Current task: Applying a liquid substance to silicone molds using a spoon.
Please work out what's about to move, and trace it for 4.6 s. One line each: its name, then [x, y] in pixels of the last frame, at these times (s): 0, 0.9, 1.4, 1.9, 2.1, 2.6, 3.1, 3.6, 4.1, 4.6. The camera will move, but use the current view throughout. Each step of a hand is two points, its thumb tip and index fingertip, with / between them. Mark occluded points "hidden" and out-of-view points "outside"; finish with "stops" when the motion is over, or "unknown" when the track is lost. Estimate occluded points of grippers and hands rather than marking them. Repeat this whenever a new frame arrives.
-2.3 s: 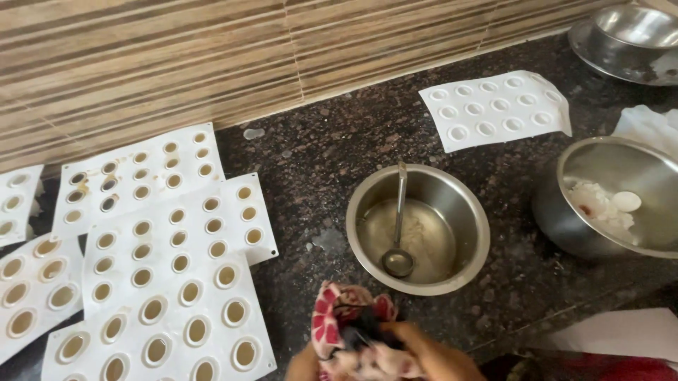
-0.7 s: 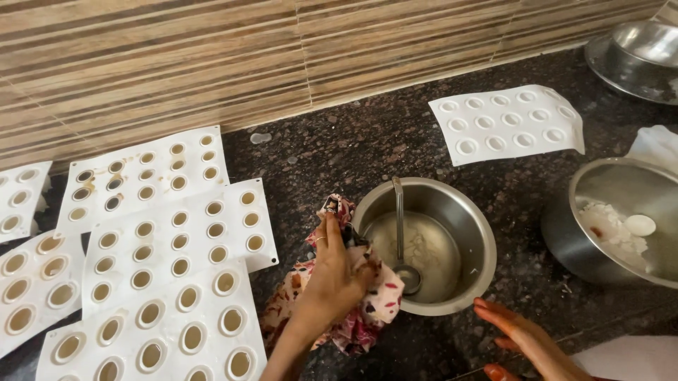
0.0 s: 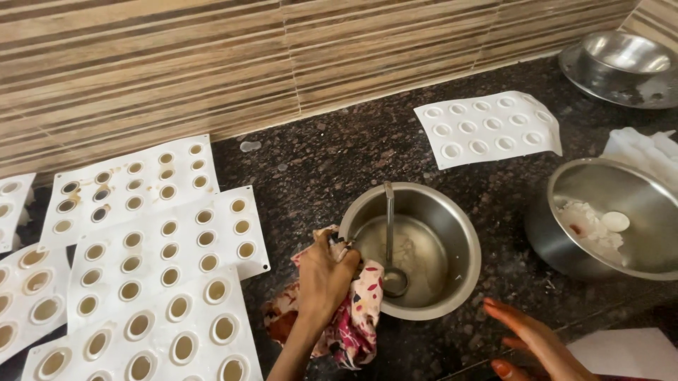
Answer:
pink and red floral cloth: [352, 307] [291, 327] [285, 329] [285, 329] [284, 332] [285, 329] [291, 330] [293, 334] [295, 334] [298, 335]
small steel pot: [410, 251] [329, 272] [318, 275] [320, 268] [321, 267] [319, 266] [318, 261] [318, 266] stops
small steel ladle: [390, 241] [390, 241] [390, 241] [390, 241] [390, 241] [390, 241] [390, 241] [340, 259] [331, 269] [336, 263]
white silicone mold: [487, 128] [487, 128] [482, 134] [470, 215] [475, 219] [468, 220] [442, 235] stops
left hand: [353, 252]/[329, 231] [278, 281]/[259, 270] [268, 292]/[249, 280] [267, 287]/[254, 277] [267, 287]/[254, 277] [264, 286]/[254, 276] [269, 286]/[248, 270] [272, 290]/[251, 270] [272, 294]/[254, 271] [276, 293]/[258, 274]
right hand: [499, 356]/[492, 302] [431, 203]/[430, 179] [442, 203]/[451, 177] [520, 335]/[508, 301] [528, 335]/[527, 314] [465, 303]/[459, 289] [417, 246]/[416, 217] [380, 231]/[378, 223] [357, 255]/[352, 245] [360, 248]/[358, 242]

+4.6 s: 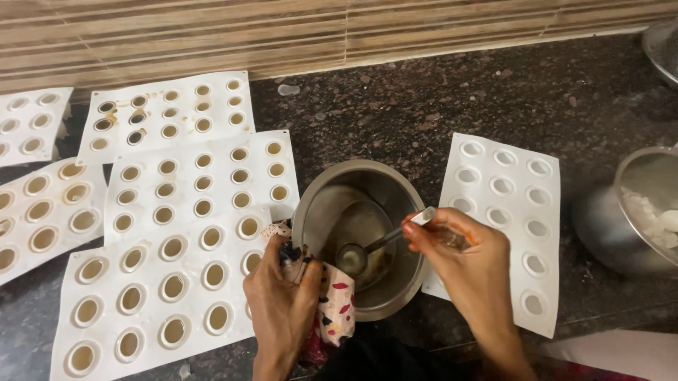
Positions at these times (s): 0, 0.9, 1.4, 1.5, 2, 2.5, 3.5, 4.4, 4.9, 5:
small steel ladle: [383, 241] [540, 228] [546, 248] [541, 248] [528, 252] [522, 263] [506, 292] [516, 299] [502, 312] [502, 313]
right hand: [410, 228]/[407, 221] [598, 204]/[603, 202] [607, 230]/[610, 227] [602, 235]/[602, 232] [575, 251]/[580, 247] [571, 282]/[580, 267] [539, 355]/[543, 328] outside/[561, 357] outside outside

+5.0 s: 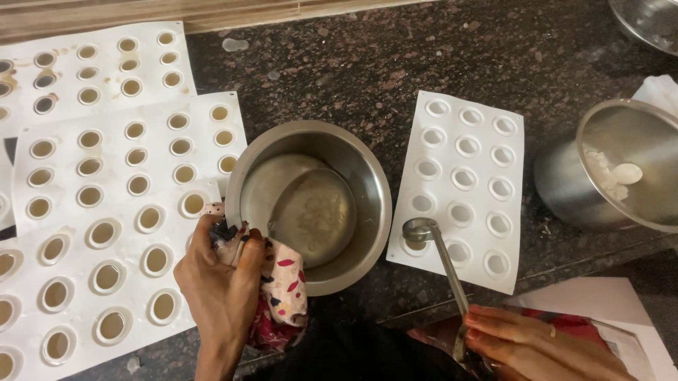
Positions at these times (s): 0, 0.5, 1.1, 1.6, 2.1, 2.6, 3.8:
small steel ladle: [450, 271] [480, 223] [358, 233] [381, 213] [477, 214] [490, 224] [478, 248]
left hand: [254, 236]/[228, 212] [248, 241]/[231, 217] [244, 244]/[222, 223] [243, 245]/[221, 223] [249, 244]/[223, 218] [247, 242]/[227, 221] [247, 238]/[221, 217]
right hand: [500, 367]/[472, 337] [542, 290]/[525, 270] [379, 254]/[381, 233] [419, 215]/[421, 209] [540, 207]/[541, 206] [550, 224]/[555, 228] [520, 277]/[524, 264]

